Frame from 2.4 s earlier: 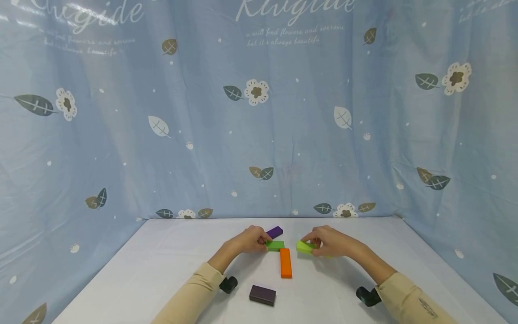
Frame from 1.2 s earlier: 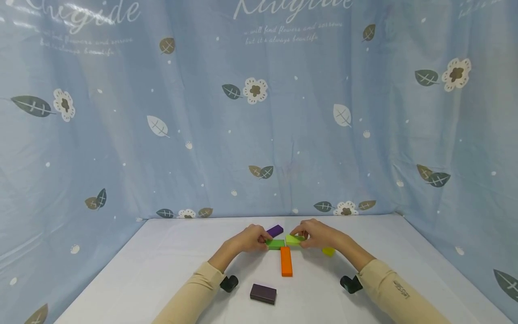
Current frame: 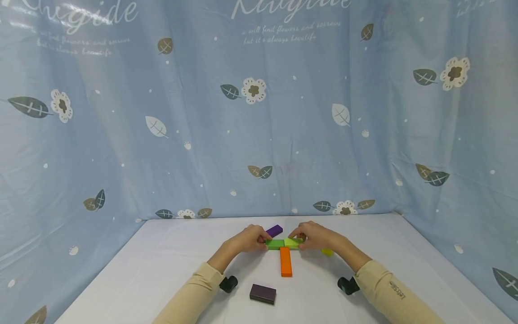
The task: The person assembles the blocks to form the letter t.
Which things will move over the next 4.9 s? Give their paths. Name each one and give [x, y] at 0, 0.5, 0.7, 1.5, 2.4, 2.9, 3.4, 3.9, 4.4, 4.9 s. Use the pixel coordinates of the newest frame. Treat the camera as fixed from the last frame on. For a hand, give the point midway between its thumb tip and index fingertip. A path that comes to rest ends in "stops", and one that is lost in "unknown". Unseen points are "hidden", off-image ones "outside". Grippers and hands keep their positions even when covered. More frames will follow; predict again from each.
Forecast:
left hand: [268, 248] [268, 248] [268, 248] [267, 248] [267, 247] [267, 247] [272, 251] [282, 264] stops
right hand: [293, 246] [292, 247] [292, 247] [292, 248] [291, 248] [291, 248] [289, 242] [288, 238] [286, 236] [280, 234]

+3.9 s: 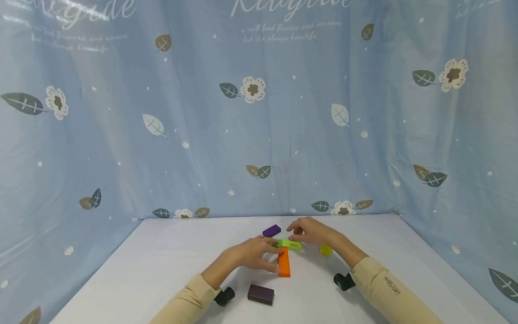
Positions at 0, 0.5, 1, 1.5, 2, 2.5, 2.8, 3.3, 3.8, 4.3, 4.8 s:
right hand: [286, 238] [284, 236] [278, 234] [275, 231] [271, 232] stops

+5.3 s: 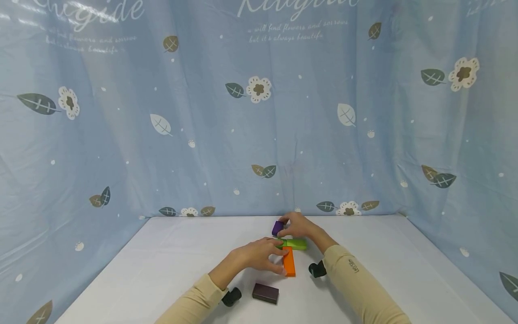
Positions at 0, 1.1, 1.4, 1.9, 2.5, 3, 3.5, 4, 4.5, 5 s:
purple block: [278, 228] [281, 226] [282, 226] [286, 228] [288, 230] stops
right hand: [276, 232] [280, 230] [281, 230] [284, 231] stops

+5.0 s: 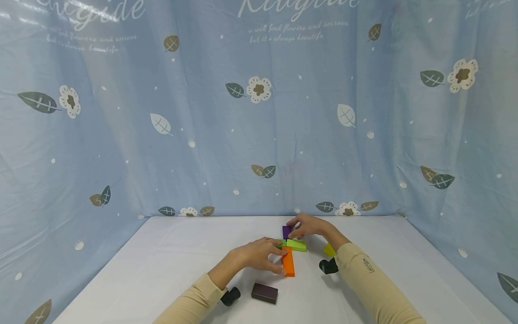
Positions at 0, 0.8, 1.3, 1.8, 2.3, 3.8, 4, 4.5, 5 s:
right hand: [286, 234] [286, 234] [285, 235] [286, 235] [286, 235] [304, 232] [309, 233] [316, 236] [325, 243]

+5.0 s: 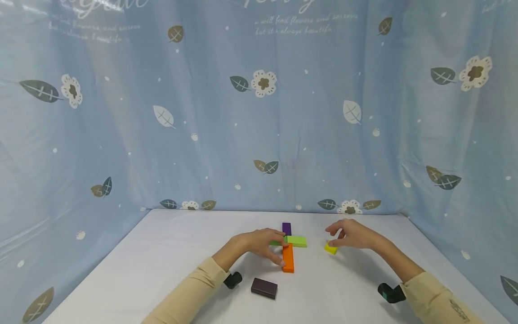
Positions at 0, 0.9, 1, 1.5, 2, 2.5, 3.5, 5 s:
small yellow block: [331, 248] [331, 247] [331, 247] [331, 247] [331, 247] [331, 247] [329, 248] [318, 254]
right hand: [326, 241] [331, 249] [331, 249] [330, 250] [331, 251] [334, 252] [331, 253] [320, 259]

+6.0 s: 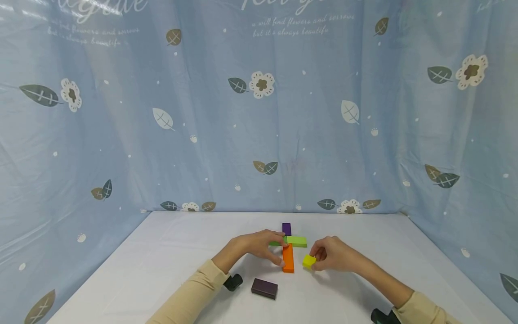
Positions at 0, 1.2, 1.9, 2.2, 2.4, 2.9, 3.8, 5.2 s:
small yellow block: [309, 262] [298, 275] [294, 279] stops
right hand: [311, 267] [299, 280] [295, 284] stops

